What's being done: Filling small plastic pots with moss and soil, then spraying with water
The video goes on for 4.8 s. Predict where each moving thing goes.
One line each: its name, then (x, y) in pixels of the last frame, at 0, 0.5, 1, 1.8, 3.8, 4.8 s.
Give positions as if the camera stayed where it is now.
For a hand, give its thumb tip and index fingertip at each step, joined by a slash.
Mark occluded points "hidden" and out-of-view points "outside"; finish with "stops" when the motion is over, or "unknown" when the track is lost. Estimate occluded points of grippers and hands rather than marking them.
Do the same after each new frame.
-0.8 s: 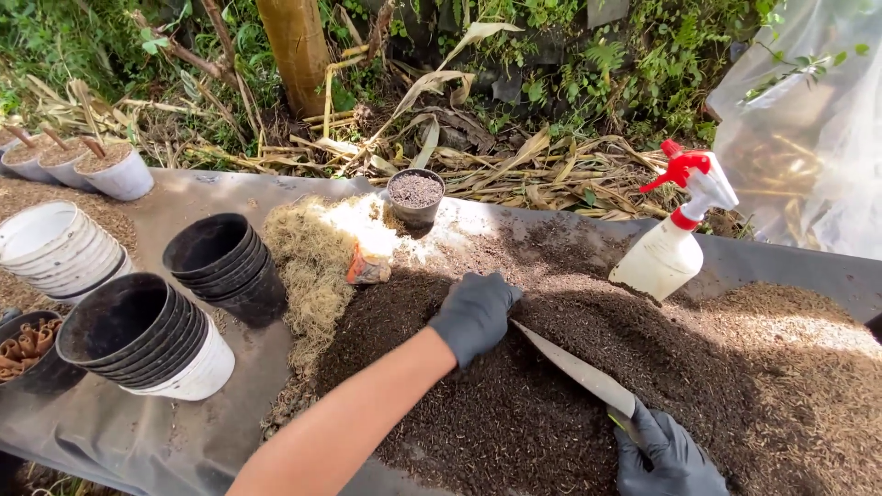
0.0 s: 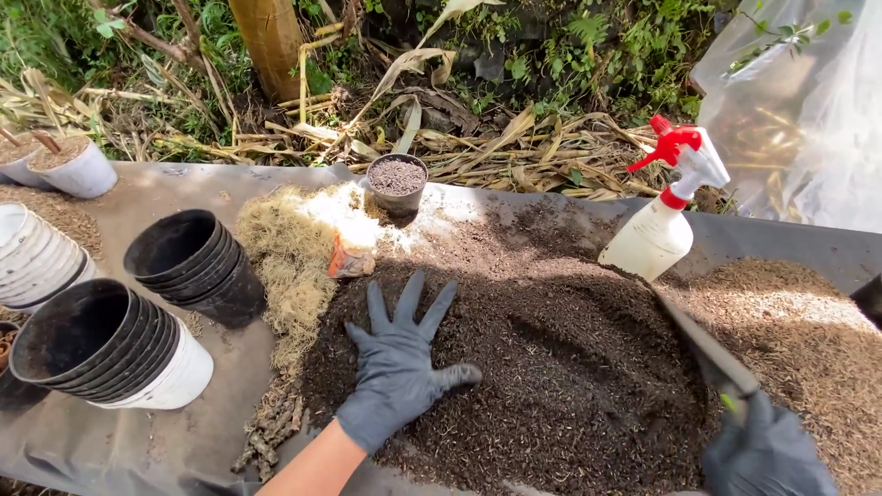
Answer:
metal trowel with green handle: (724, 368) (644, 285) (596, 276) (524, 260) (611, 434) (537, 455)
left hand: (480, 373)/(452, 284) (459, 333)/(441, 302) (439, 352)/(440, 314) (424, 310)/(407, 261) (379, 304)/(380, 263) (376, 304)/(384, 267)
right hand: (727, 397)/(750, 390) (657, 317)/(662, 317) (609, 308)/(607, 293) (550, 279)/(531, 275) (641, 484)/(664, 484) (577, 486)/(575, 459)

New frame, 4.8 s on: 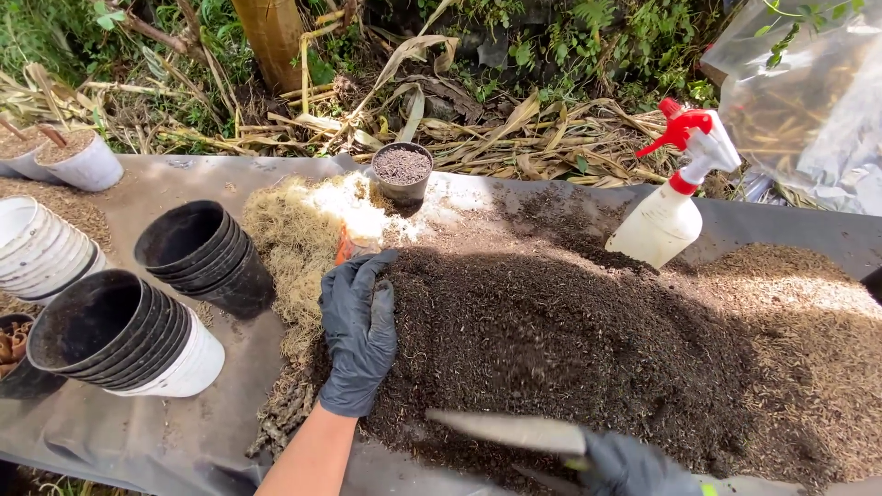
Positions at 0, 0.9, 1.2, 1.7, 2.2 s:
metal trowel with green handle: (544, 437) (762, 373) (726, 363) (698, 283) (658, 293)
left hand: (384, 288)/(391, 252) (449, 317)/(437, 266) stops
right hand: (583, 467)/(581, 441) (767, 405)/(785, 419) (715, 402)/(730, 387) (721, 316)/(721, 295) (675, 323)/(661, 305)

